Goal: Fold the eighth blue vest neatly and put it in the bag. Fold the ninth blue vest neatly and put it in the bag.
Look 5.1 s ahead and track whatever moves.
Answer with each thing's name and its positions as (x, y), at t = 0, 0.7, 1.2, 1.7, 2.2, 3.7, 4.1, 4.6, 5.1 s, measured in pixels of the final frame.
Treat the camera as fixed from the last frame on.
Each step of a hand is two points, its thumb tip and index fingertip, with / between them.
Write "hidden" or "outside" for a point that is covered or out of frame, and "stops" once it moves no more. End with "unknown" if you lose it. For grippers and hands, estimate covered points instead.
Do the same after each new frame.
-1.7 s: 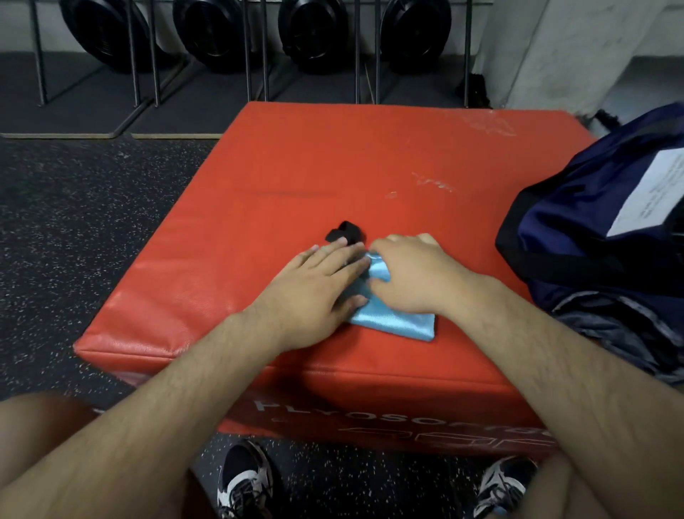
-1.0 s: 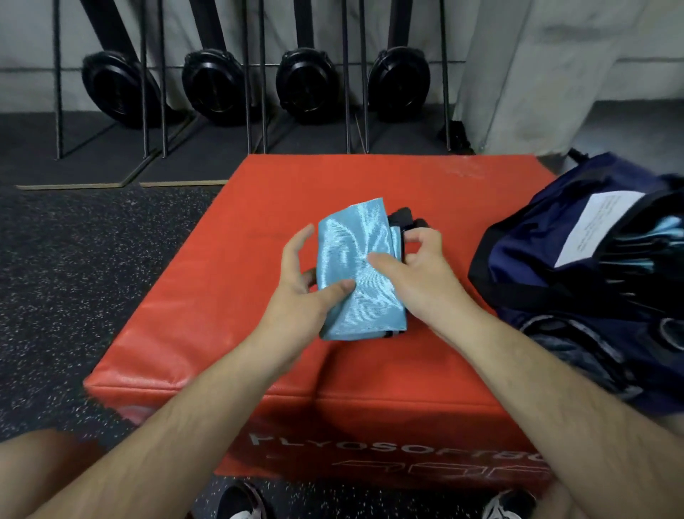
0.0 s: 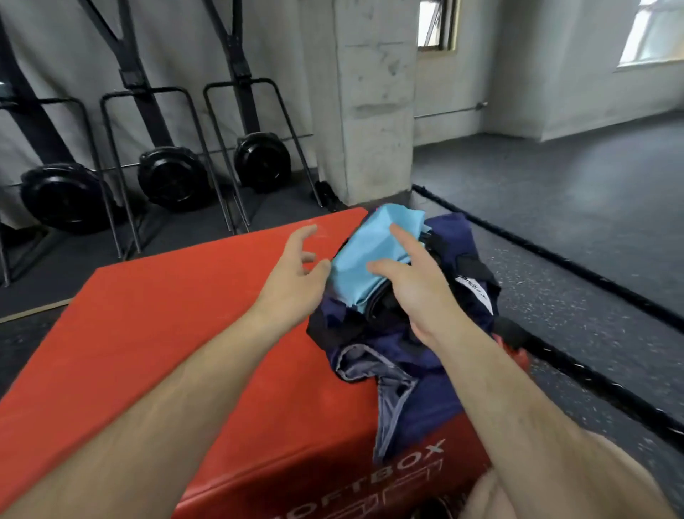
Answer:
light blue vest: (375, 255) (400, 240) (389, 245) (387, 256) (381, 260) hidden hidden hidden hidden
navy duffel bag: (406, 321) (403, 312) (399, 306) (397, 313) (415, 293) stops
left hand: (327, 259)/(318, 224) (354, 206)/(352, 211) (348, 215)/(345, 223) (351, 247)/(344, 245) (247, 281)/(247, 287) outside outside outside outside
right hand: (365, 263)/(384, 220) (390, 252)/(403, 227) (365, 250)/(392, 251) (369, 263)/(392, 273) (265, 282)/(269, 271) outside outside outside outside

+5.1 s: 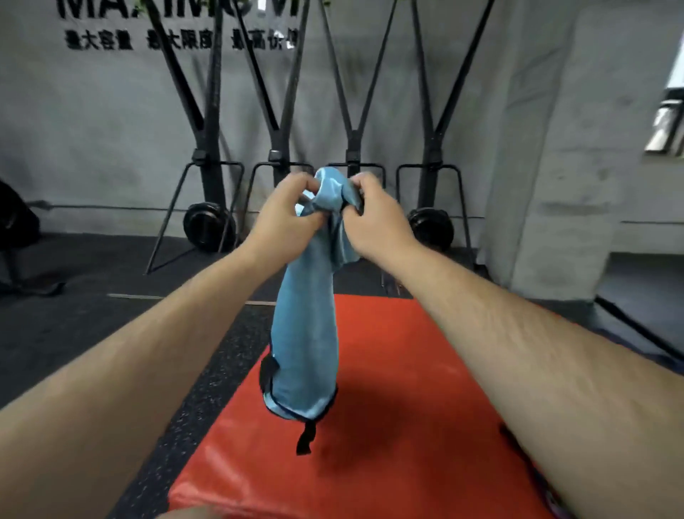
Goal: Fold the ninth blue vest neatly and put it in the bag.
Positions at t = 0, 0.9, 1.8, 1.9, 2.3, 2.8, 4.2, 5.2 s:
light blue vest: (308, 300) (414, 431) (412, 392) (414, 389) (421, 406) (423, 422) (415, 302) (395, 320)
left hand: (323, 213)/(326, 198) (373, 395)/(367, 396) (356, 347)/(344, 345) (359, 347)/(344, 345) (382, 362)/(365, 363) (419, 372)/(417, 368) (357, 192)/(346, 201) (325, 214)/(323, 201)
right hand: (350, 206)/(344, 193) (449, 412)/(472, 411) (475, 343)/(482, 354) (480, 345)/(485, 346) (484, 348)/(490, 349) (416, 391)/(416, 373) (489, 210)/(506, 212) (550, 201)/(533, 216)

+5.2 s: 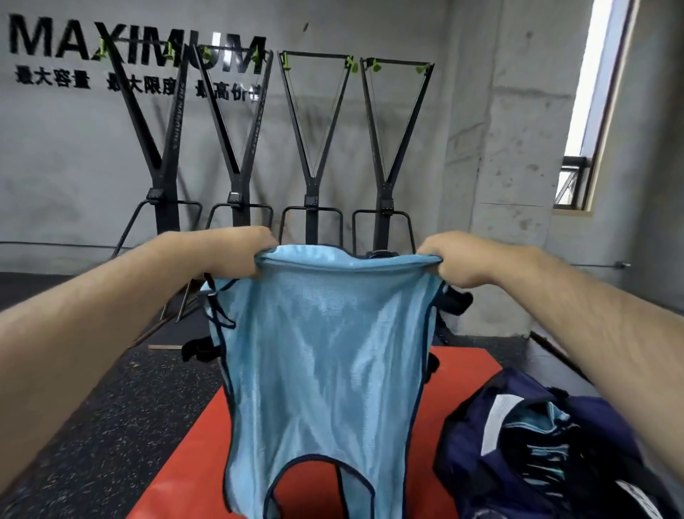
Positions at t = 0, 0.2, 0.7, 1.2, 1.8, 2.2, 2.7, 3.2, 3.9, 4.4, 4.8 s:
light blue vest: (324, 369) (328, 365) (329, 355) (343, 383) (331, 336) (333, 361) (328, 418) (330, 397) (323, 449) (323, 472) (323, 472)
left hand: (265, 274)/(263, 263) (236, 263)/(264, 261) (249, 283)/(259, 279) (265, 296)/(249, 293) (280, 300)/(270, 281) (262, 370)/(265, 361) (260, 464)/(284, 433) (272, 436)/(288, 411) outside outside outside
right hand: (445, 266)/(432, 278) (450, 269)/(429, 277) (450, 289)/(424, 292) (424, 300)/(440, 306) (412, 297)/(399, 290) (416, 382)/(400, 362) (392, 464)/(383, 438) (389, 429)/(381, 409) outside outside outside

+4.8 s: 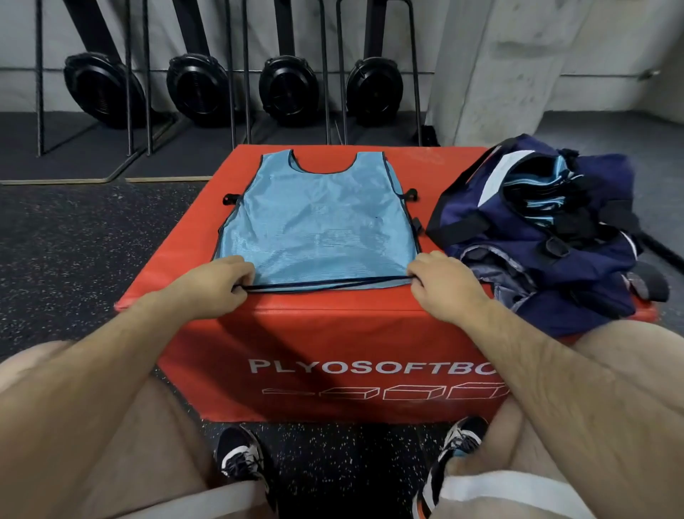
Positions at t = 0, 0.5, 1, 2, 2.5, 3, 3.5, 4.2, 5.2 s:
light blue vest: (320, 225) (320, 231) (317, 221) (326, 226) (326, 228) (324, 231) (325, 228) (327, 241) (330, 241)
left hand: (236, 292)/(243, 287) (271, 315)/(265, 293) (241, 266)/(250, 261) (244, 292)/(238, 287) (258, 257)/(257, 237) (237, 301)/(235, 293) (245, 283)/(241, 285) (266, 279)/(243, 299) (230, 246)/(230, 237)
right hand: (416, 281)/(414, 278) (368, 307)/(373, 292) (386, 260)/(373, 257) (408, 286)/(407, 289) (418, 258)/(421, 236) (433, 293)/(425, 290) (420, 275)/(419, 280) (413, 285)/(429, 295) (240, 249)/(249, 227)

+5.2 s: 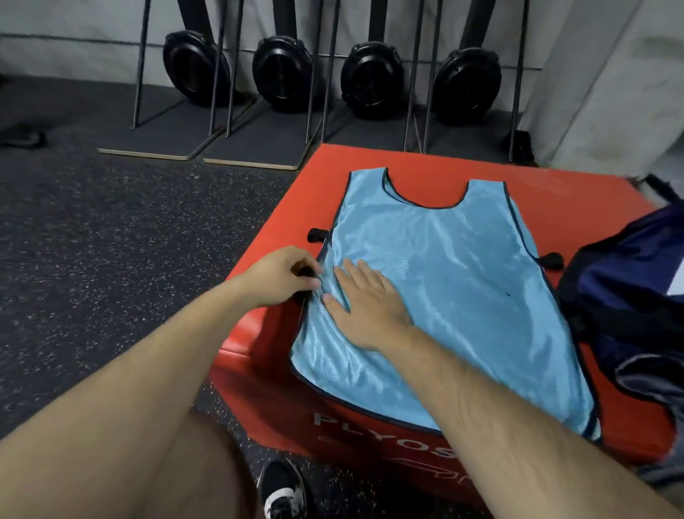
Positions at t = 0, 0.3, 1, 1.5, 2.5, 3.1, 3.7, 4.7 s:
light blue vest: (438, 300) (440, 298) (436, 297) (420, 301) (420, 296) (420, 296) (420, 296) (445, 286)
navy duffel bag: (633, 316) (633, 316) (633, 316) (633, 316) outside outside stops
left hand: (316, 284)/(317, 272) (290, 264)/(289, 265) (300, 229)/(306, 210) (369, 243)/(355, 226) (545, 309)/(542, 285) (535, 285)/(525, 261) (496, 319)/(486, 291) (380, 369)/(406, 350)
right hand: (328, 292)/(339, 261) (325, 293)/(339, 261) (336, 251)/(345, 229) (426, 257)/(436, 236) (612, 296)/(603, 269) (543, 291)/(534, 258) (514, 330)/(507, 292) (590, 398)/(564, 365)

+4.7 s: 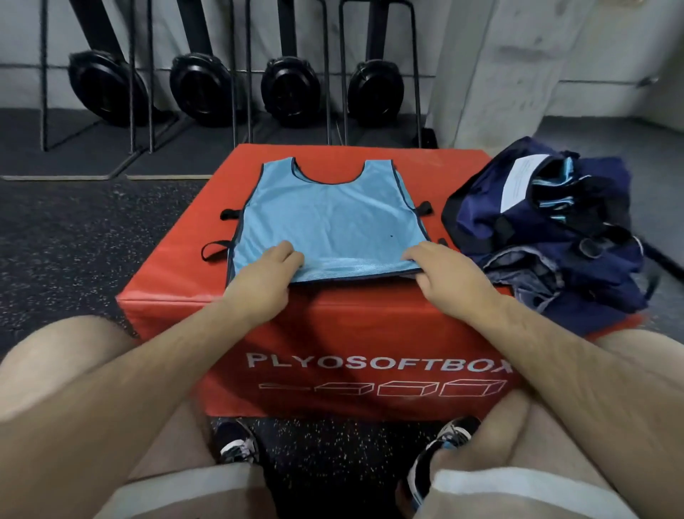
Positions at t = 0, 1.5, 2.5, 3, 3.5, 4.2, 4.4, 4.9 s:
light blue vest: (327, 225) (330, 230) (331, 192) (328, 99) (318, 149) (327, 224) stops
left hand: (279, 286)/(298, 269) (260, 151)/(257, 158) (261, 120)/(260, 119) outside (202, 44)/(209, 40) (249, 268)/(258, 256) (257, 267)/(261, 257) (261, 250)/(265, 250)
right hand: (419, 275)/(404, 258) (411, 151)/(411, 159) (409, 129)/(402, 129) (454, 15)/(445, 7) (427, 61)/(419, 56) (405, 265)/(400, 256) (398, 258)/(395, 256) (388, 250)/(395, 250)

